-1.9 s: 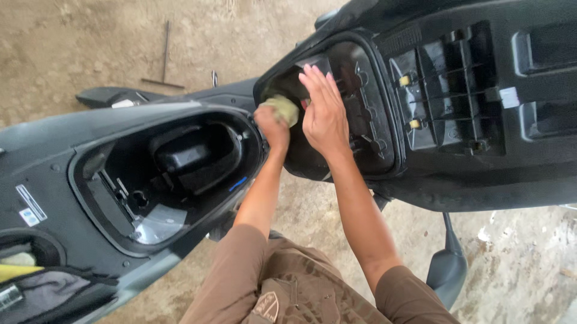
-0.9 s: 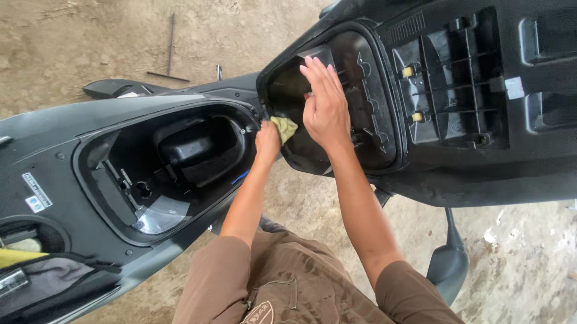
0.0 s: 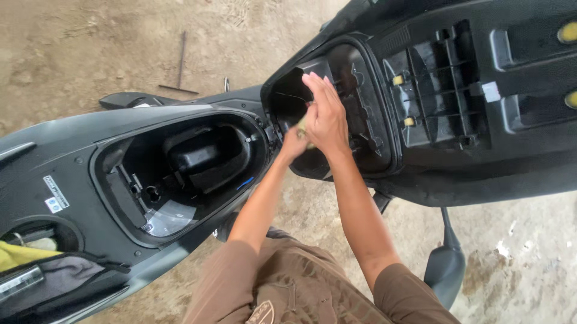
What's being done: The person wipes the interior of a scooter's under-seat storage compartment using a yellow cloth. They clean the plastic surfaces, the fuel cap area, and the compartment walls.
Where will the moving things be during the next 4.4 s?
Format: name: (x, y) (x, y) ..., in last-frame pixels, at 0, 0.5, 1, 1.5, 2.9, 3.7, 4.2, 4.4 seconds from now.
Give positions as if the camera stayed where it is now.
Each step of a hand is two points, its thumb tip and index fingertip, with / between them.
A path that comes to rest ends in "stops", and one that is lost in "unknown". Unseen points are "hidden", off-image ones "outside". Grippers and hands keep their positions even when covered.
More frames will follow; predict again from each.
pale yellow cloth: (305, 129) (298, 70) (311, 69) (297, 77) (277, 114) (301, 140) (275, 144) (256, 175)
left hand: (313, 132)/(313, 122) (292, 74)/(286, 65) (323, 65)/(322, 53) (299, 59)/(295, 60) (299, 155)/(313, 145) (293, 133)/(296, 122) (272, 175)/(279, 165) (262, 176)/(268, 168)
right hand: (317, 101)/(306, 76) (325, 95)/(322, 68) (326, 101)/(334, 79) (322, 105)/(323, 86) (310, 181)/(303, 177) (301, 186)/(316, 175) (279, 180)/(291, 172) (265, 184)/(275, 172)

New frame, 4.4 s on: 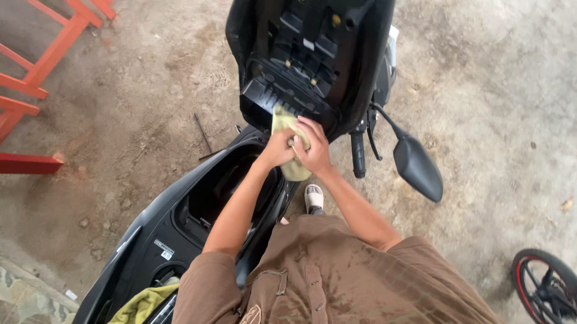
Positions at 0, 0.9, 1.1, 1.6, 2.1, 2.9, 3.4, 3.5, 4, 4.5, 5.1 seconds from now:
pale yellow cloth: (290, 140) (305, 112) (318, 127) (309, 89) (311, 128) (305, 124) (299, 72) (298, 78) (290, 136) (301, 78) (321, 153)
left hand: (298, 143)/(300, 135) (322, 137)/(318, 129) (320, 139)/(325, 122) (318, 111)/(329, 97) (306, 131)/(308, 131) (319, 151)/(319, 145) (302, 75)/(284, 46) (301, 87)/(304, 58) (277, 131)/(279, 122) (310, 95)/(312, 82) (303, 147)/(304, 133)
right hand: (296, 135)/(299, 121) (310, 142)/(316, 138) (316, 149)/(318, 142) (322, 139)/(332, 127) (324, 139)/(330, 129) (320, 137)/(328, 128) (316, 132)/(325, 116) (316, 132)/(325, 117) (316, 131)/(318, 119) (315, 131)/(321, 119) (339, 140)/(339, 138)

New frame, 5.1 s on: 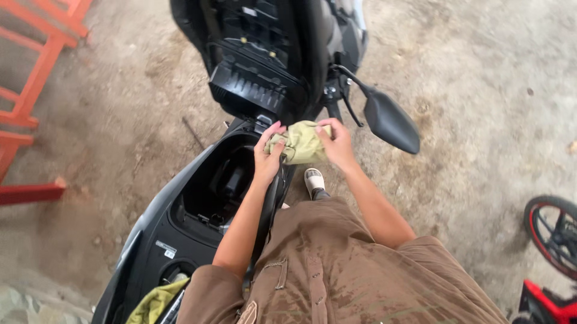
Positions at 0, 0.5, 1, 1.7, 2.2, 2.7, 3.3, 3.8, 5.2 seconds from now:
pale yellow cloth: (301, 142) (322, 142) (321, 139) (326, 114) stops
yellow and gray microfiber towel: (155, 303) (155, 303) (155, 303) (155, 303) (155, 303) (155, 303) (155, 303) (167, 297) outside
small black spray bottle: (174, 308) (174, 308) (174, 308) (174, 308) (174, 308) (174, 308) outside (180, 254) (204, 245)
left hand: (282, 139)/(281, 125) (300, 145)/(298, 142) (305, 139)/(304, 134) (314, 131)/(306, 123) (283, 175)/(281, 168) (213, 292)/(208, 291) outside (172, 303)/(158, 308) (219, 228)/(215, 219)
right hand: (317, 126)/(317, 123) (379, 116)/(373, 111) (353, 126)/(347, 121) (352, 104)/(357, 91) (295, 166)/(292, 163) (233, 240)/(225, 234) (182, 302)/(164, 297) (186, 233)/(186, 229) (216, 243)/(211, 232)

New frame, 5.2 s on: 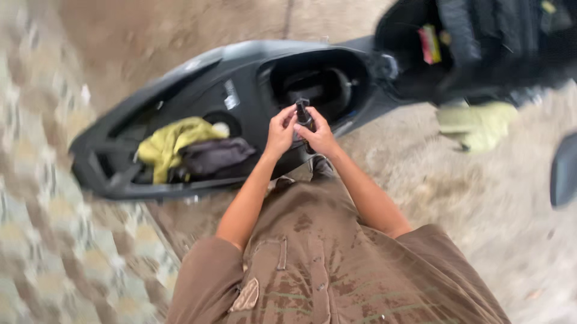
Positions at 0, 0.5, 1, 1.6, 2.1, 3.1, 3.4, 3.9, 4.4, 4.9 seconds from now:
yellow and gray microfiber towel: (191, 148) (191, 148) (191, 148) (191, 148) (191, 148) (191, 148) (191, 148) (191, 148) (191, 148) (249, 78)
small black spray bottle: (304, 116) (381, 137) (421, 145) (446, 143) (499, 92) (481, 52) (495, 50) (468, 62) (438, 76) (344, 70)
left hand: (296, 116)/(298, 106) (368, 147)/(368, 132) (405, 145)/(404, 138) (439, 150)/(442, 140) (481, 99)/(474, 93) (471, 55)/(455, 52) (482, 56)/(467, 50) (488, 91)/(485, 82) (430, 78)/(426, 65) (282, 87)/(275, 82)
right hand: (294, 126)/(295, 112) (366, 139)/(381, 125) (392, 150)/(406, 132) (424, 156)/(426, 141) (470, 80)/(469, 78) (460, 38)/(452, 36) (461, 47)/(457, 39) (478, 83)/(475, 81) (413, 88)/(421, 69) (335, 81)/(337, 58)

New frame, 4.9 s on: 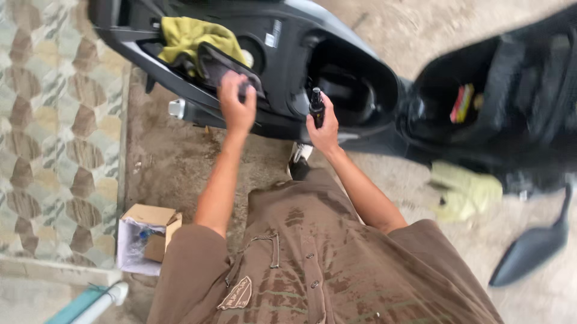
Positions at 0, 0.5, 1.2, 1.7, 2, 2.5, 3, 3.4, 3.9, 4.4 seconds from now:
yellow and gray microfiber towel: (207, 54) (224, 72) (180, 65) (189, 62) (186, 68) (189, 66) (204, 66) (205, 67) (254, 43) (272, 76)
small black spray bottle: (316, 107) (264, 58) (258, 47) (282, 50) (278, 55) (298, 60) (293, 55) (307, 54) (324, 82) (334, 91)
left hand: (251, 88)/(245, 78) (201, 56)/(196, 54) (133, 72)/(149, 55) (150, 62)/(160, 43) (141, 71)/(157, 45) (148, 69)/(164, 45) (177, 65)/(189, 45) (177, 64)/(191, 47) (284, 48)/(264, 20) (284, 116)/(293, 95)
right hand: (309, 115)/(322, 93) (258, 70)/(266, 40) (257, 61)/(253, 24) (277, 54)/(285, 26) (274, 59)/(277, 31) (295, 64)/(302, 35) (287, 63)/(297, 30) (300, 61)/(311, 34) (315, 86)/(336, 62) (325, 90)/(346, 70)

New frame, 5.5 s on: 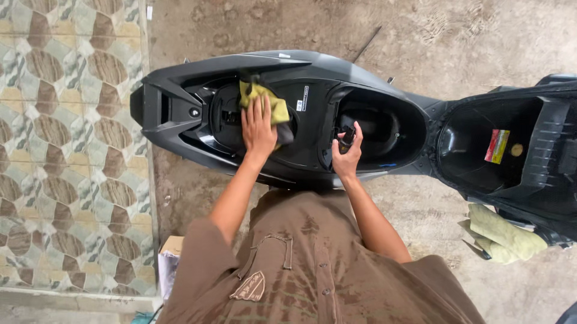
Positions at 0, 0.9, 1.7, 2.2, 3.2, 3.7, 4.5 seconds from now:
yellow and gray microfiber towel: (268, 110) (272, 105) (286, 108) (284, 143) (240, 102) (251, 123) (249, 128)
small black spray bottle: (346, 139) (350, 143) (341, 144) (302, 122) (310, 126) (305, 128) (315, 130)
left hand: (274, 126)/(265, 96) (271, 105)/(260, 84) (281, 95)/(281, 86) (289, 150)/(293, 143) (231, 103)/(224, 84) (250, 134)/(254, 121) (242, 124)/(240, 117)
right hand: (335, 142)/(357, 124) (339, 145)/(361, 127) (329, 145)/(351, 126) (294, 125)/(305, 99) (298, 131)/(315, 104) (294, 133)/(308, 105) (303, 134)/(319, 107)

